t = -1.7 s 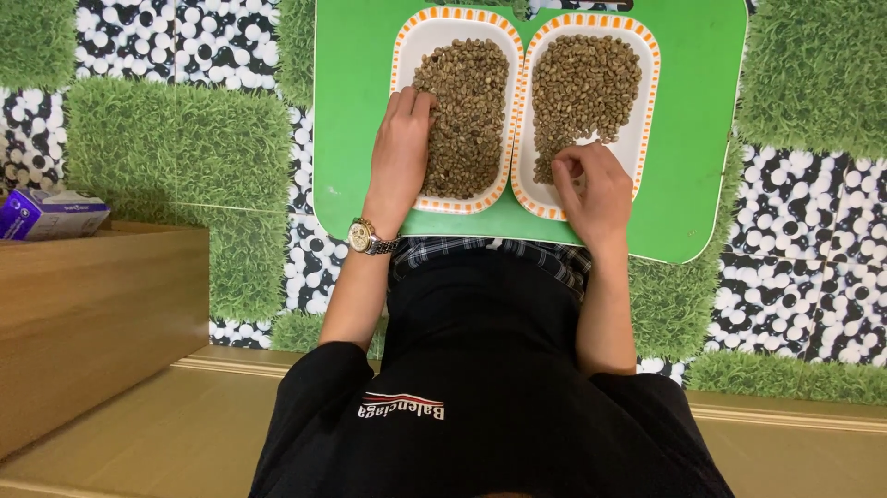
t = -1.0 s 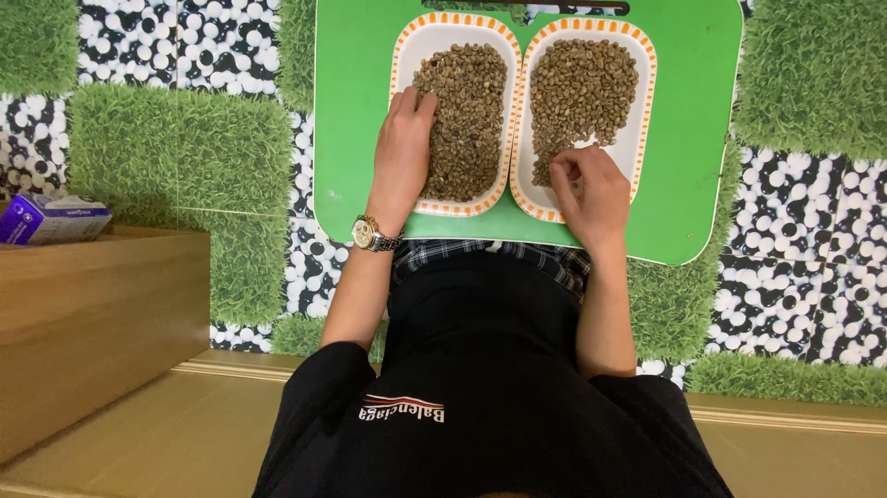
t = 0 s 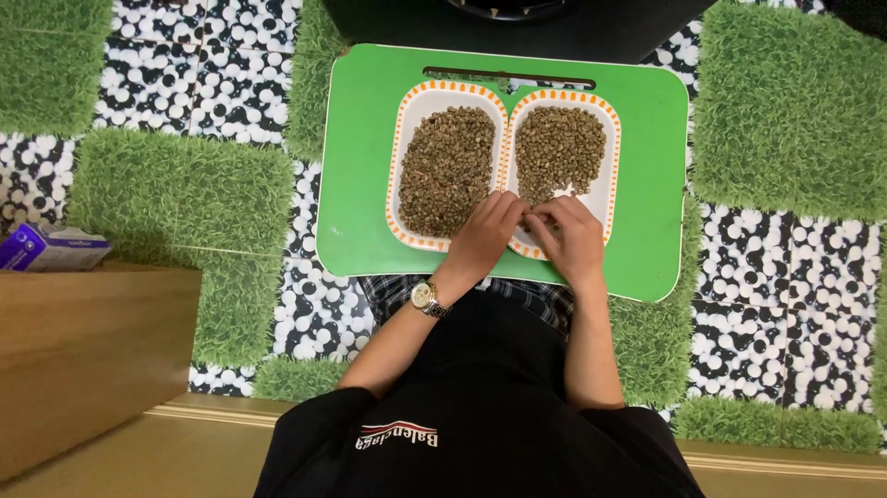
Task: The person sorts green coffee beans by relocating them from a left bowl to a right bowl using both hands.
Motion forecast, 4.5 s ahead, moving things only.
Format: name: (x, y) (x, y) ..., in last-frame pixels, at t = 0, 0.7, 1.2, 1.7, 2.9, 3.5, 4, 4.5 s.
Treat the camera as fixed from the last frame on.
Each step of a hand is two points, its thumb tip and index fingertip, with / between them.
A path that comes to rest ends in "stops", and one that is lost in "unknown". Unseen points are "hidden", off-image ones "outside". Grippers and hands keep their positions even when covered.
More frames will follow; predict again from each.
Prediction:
green coffee bean: (525, 210) (525, 209) hidden hidden (535, 212) (535, 208) (552, 203) hidden
left hand: (519, 207)/(524, 210) (525, 210)/(521, 214) (504, 206)/(504, 209) (505, 208)/(505, 211) (527, 213)/(531, 211) (529, 213)/(535, 201) (535, 221)/(548, 201) (503, 195)/(510, 186)
right hand: (528, 218)/(535, 217) (530, 216)/(534, 216) (531, 216)/(537, 216) (536, 213)/(537, 213) (532, 220)/(536, 211) (536, 213)/(540, 207) (553, 209)/(548, 207) (553, 210)/(545, 212)

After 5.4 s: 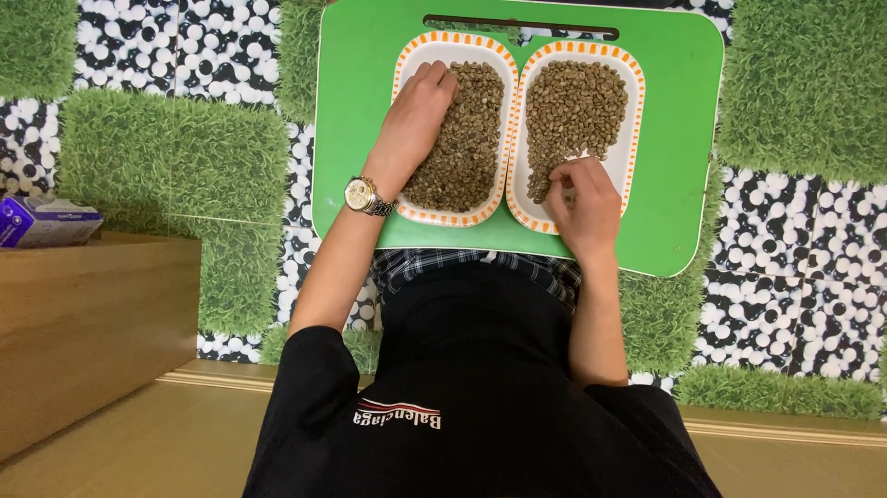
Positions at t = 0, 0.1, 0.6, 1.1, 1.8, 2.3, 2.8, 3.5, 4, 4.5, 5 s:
left hand: (442, 102)/(448, 93) (453, 102)/(454, 103) (457, 116)/(466, 105) (508, 150)/(513, 158) (526, 176)/(532, 187) (534, 179)/(531, 187) (537, 182)/(536, 191) (538, 185)/(535, 189) (541, 185)/(542, 190) (467, 132)/(469, 127) (422, 100)/(434, 91)

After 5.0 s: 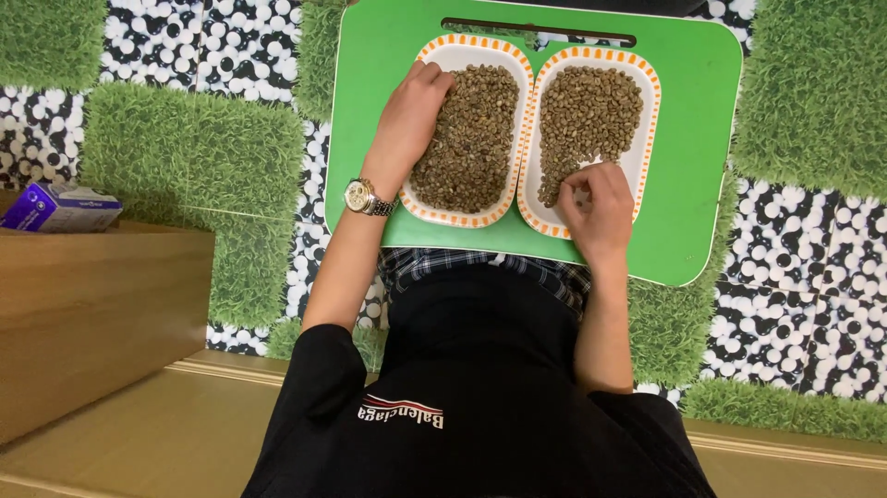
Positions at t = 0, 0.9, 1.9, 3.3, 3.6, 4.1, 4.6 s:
left hand: (437, 99)/(449, 90) (449, 95)/(454, 101) (472, 133)/(476, 136) (548, 184)/(542, 193) (556, 189)/(550, 196) (554, 192)/(548, 193) (556, 196)/(541, 200)
right hand: (567, 188)/(571, 187) (565, 190)/(567, 192) (561, 190)/(565, 193) (547, 194)/(557, 182) (550, 193)/(553, 186) (560, 186)/(562, 184) (549, 195)/(555, 192)

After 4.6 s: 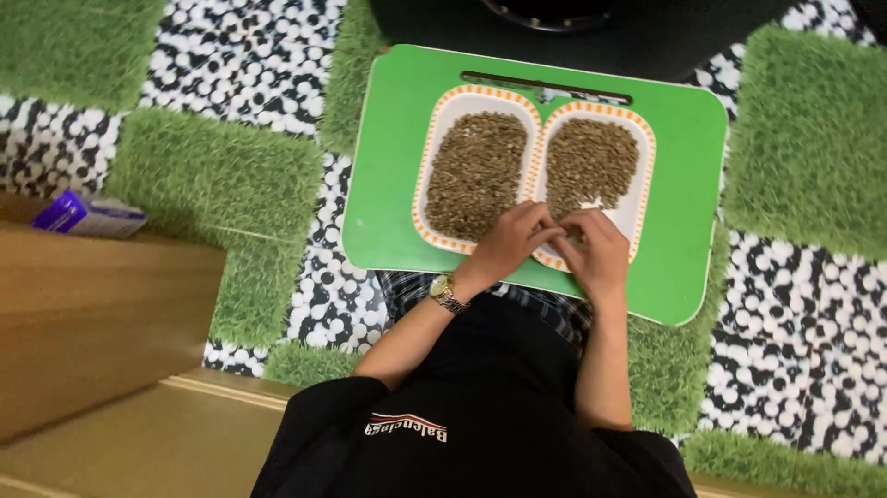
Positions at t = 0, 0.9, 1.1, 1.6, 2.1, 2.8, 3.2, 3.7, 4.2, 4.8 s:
left hand: (561, 230)/(547, 234) (554, 221)/(550, 226) (555, 220)/(556, 223) (553, 228)/(558, 226) (552, 227)/(561, 224) (548, 209)/(553, 204) (465, 147)/(477, 133) (481, 149)/(482, 150) (509, 183)/(512, 184) (559, 227)/(561, 224)
right hand: (553, 231)/(559, 228) (567, 224)/(568, 220) (569, 222)/(568, 220) (568, 218)/(568, 217) (548, 234)/(559, 239) (569, 219)/(576, 220) (568, 220)/(570, 217) (562, 222)/(567, 222) stops

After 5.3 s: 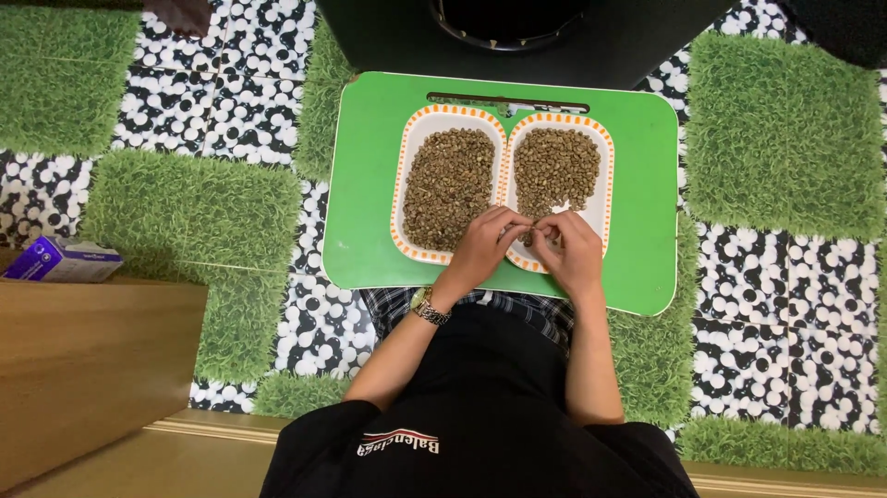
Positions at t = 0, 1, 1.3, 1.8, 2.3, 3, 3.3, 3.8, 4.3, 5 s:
green coffee bean: hidden hidden hidden hidden hidden (454, 180) (457, 185) (517, 227) (523, 230) hidden
left hand: (524, 225)/(531, 225) (527, 232)/(529, 230) (526, 228)/(527, 227) (446, 188)/(419, 168) (445, 179)/(442, 176) (449, 182)/(455, 181) (454, 187)/(458, 186) (516, 225)/(518, 224) (521, 229)/(512, 240) (516, 226)/(521, 228)

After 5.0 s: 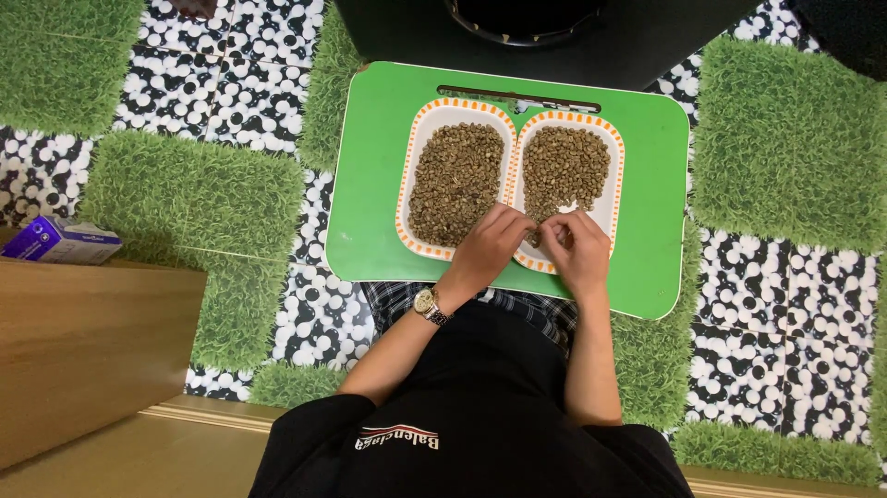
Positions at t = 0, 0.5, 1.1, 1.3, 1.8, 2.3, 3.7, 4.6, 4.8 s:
left hand: (526, 225)/(531, 227) (534, 227)/(527, 231) (468, 180)/(458, 166) (466, 190)/(447, 169) (454, 194)/(457, 173) (458, 193)/(458, 176) (532, 236)/(526, 244) (531, 235)/(541, 231) (531, 235)/(541, 233)

